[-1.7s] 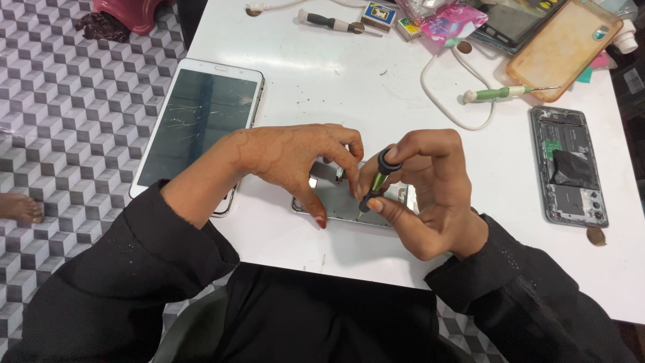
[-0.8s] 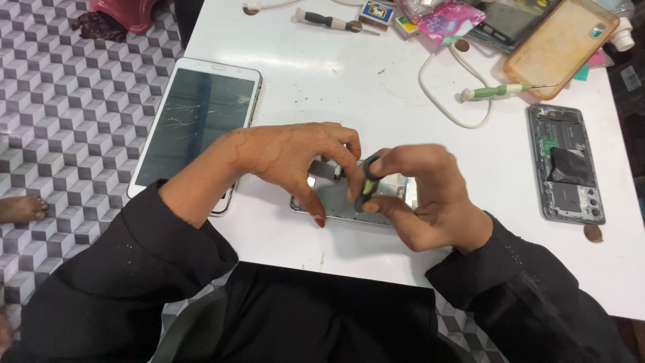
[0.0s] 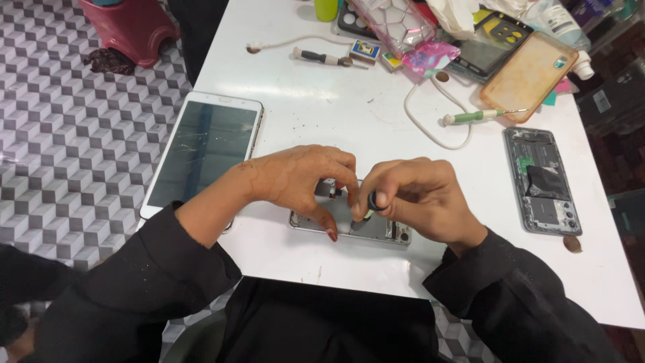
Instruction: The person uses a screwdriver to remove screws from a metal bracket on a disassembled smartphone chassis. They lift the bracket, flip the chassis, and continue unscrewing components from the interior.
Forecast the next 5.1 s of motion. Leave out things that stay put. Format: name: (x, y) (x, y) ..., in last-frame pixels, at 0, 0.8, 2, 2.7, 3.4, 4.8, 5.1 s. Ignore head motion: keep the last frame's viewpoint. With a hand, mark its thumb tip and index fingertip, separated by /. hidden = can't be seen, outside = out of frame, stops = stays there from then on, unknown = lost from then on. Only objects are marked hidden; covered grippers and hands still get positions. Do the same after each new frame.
black and green precision screwdriver: (369, 212) (372, 209) (361, 207) (358, 205) (358, 203) (364, 209) (360, 203)
left hand: (331, 245)/(348, 210) (343, 243)/(343, 223) (349, 241)/(342, 221) (347, 242)/(333, 220) (348, 242)/(331, 219) (348, 245)/(342, 222) (349, 245)/(330, 220)
right hand: (377, 211)/(381, 205) (369, 218)/(392, 188) (355, 225)/(368, 191) (360, 218)/(365, 188) (363, 213)/(359, 178) (355, 225)/(371, 192) (362, 222)/(363, 185)

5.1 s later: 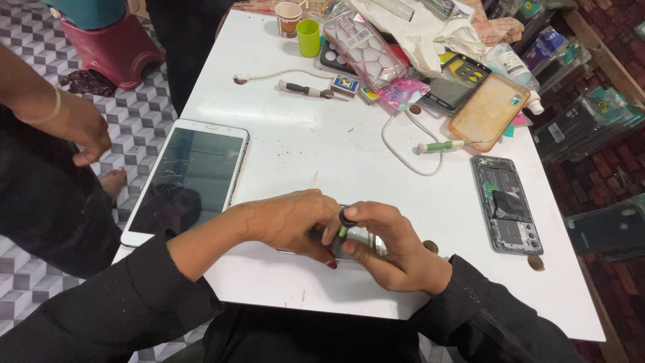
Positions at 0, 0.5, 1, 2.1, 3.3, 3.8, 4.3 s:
right hand: (345, 249)/(346, 214) (348, 243)/(348, 212) (347, 244)/(348, 217) (350, 249)/(347, 217) (349, 250)/(348, 224) (347, 248)/(349, 222) (346, 250)/(358, 218)

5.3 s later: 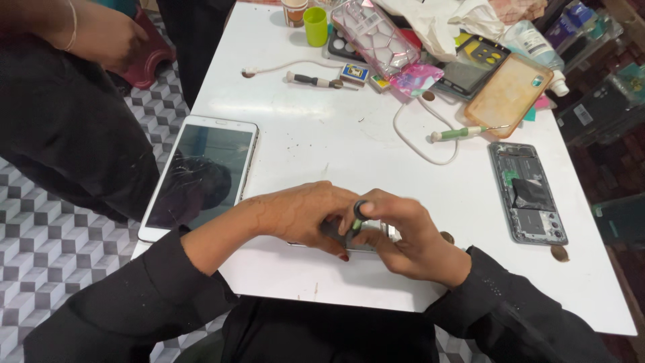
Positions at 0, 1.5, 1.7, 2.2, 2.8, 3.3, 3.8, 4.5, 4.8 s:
black and green precision screwdriver: (356, 225) (390, 197) (384, 201) (387, 194) stops
white tablet with cracked screen: (200, 178) (200, 178) (200, 178) (200, 178) (192, 176) (185, 178) stops
left hand: (341, 260)/(343, 234) (328, 177)/(334, 177) (300, 146)/(306, 148) (281, 121)/(293, 85) (259, 151)/(244, 138) (249, 155)/(253, 137) (258, 155)/(276, 136) (261, 157)/(286, 149) (270, 141)/(283, 136)
right hand: (359, 238)/(364, 206) (391, 208)/(414, 174) (387, 207)/(398, 184) (388, 208)/(400, 168) stops

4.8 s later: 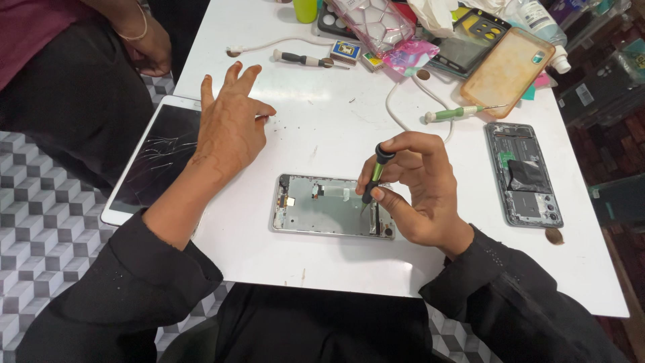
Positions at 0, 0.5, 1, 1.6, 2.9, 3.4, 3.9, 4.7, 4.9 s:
black and green precision screwdriver: (376, 174) (378, 175) (378, 176) (379, 174) (380, 172) (373, 175) (365, 183) (395, 164) (391, 163)
left hand: (259, 124)/(272, 119) (277, 123)/(271, 125) (246, 139)/(248, 135) (255, 147)/(253, 150) (244, 130)/(219, 115) (331, 211)/(344, 174) (327, 237)/(350, 208) stops
right hand: (374, 188)/(389, 150) (376, 190)/(390, 150) (376, 190)/(391, 150) (377, 190)/(392, 150) (379, 188)/(392, 148) (373, 191)/(384, 150) (364, 202)/(373, 161) (374, 200)/(419, 132) (375, 202)/(416, 127)

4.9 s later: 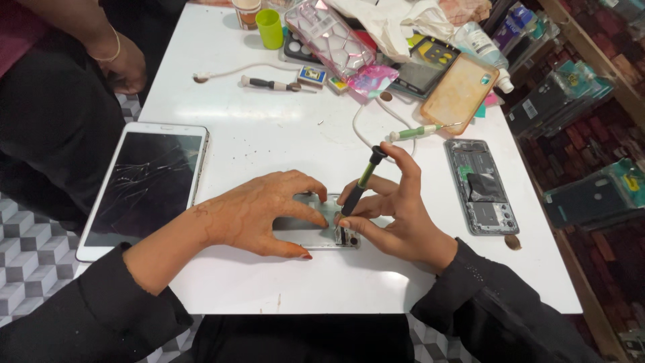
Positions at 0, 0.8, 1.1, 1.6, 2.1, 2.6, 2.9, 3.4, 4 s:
black and green precision screwdriver: (362, 183) (354, 195) (347, 204) (346, 236) (344, 229) (342, 227) (345, 222) (340, 223) (338, 228)
left hand: (305, 261)/(321, 231) (304, 262)/(312, 244) (304, 262)/(311, 247) (304, 264)/(312, 250) (307, 260)/(318, 250) (308, 261)/(319, 248) (310, 263)/(323, 248) (310, 261)/(326, 245) (320, 257)/(325, 243)
right hand: (349, 220)/(381, 147) (342, 232)/(365, 166) (338, 236)/(359, 179) (337, 252)/(353, 227) (335, 250)/(350, 216) (341, 250)/(353, 216) (348, 229)/(355, 208) (341, 234)/(352, 207) (340, 235)/(348, 213)

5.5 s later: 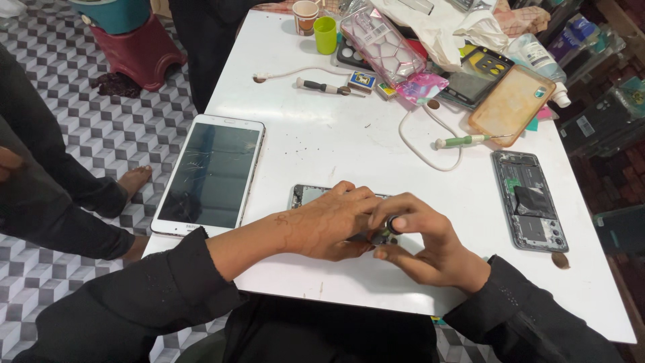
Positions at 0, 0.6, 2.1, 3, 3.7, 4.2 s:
black and green precision screwdriver: (384, 232) (387, 226) (400, 215) stops
right hand: (379, 253)/(394, 225) (380, 245)/(400, 215) (395, 226)/(413, 198) (393, 227)/(410, 200) (397, 225)/(414, 199) (399, 222)/(423, 196)

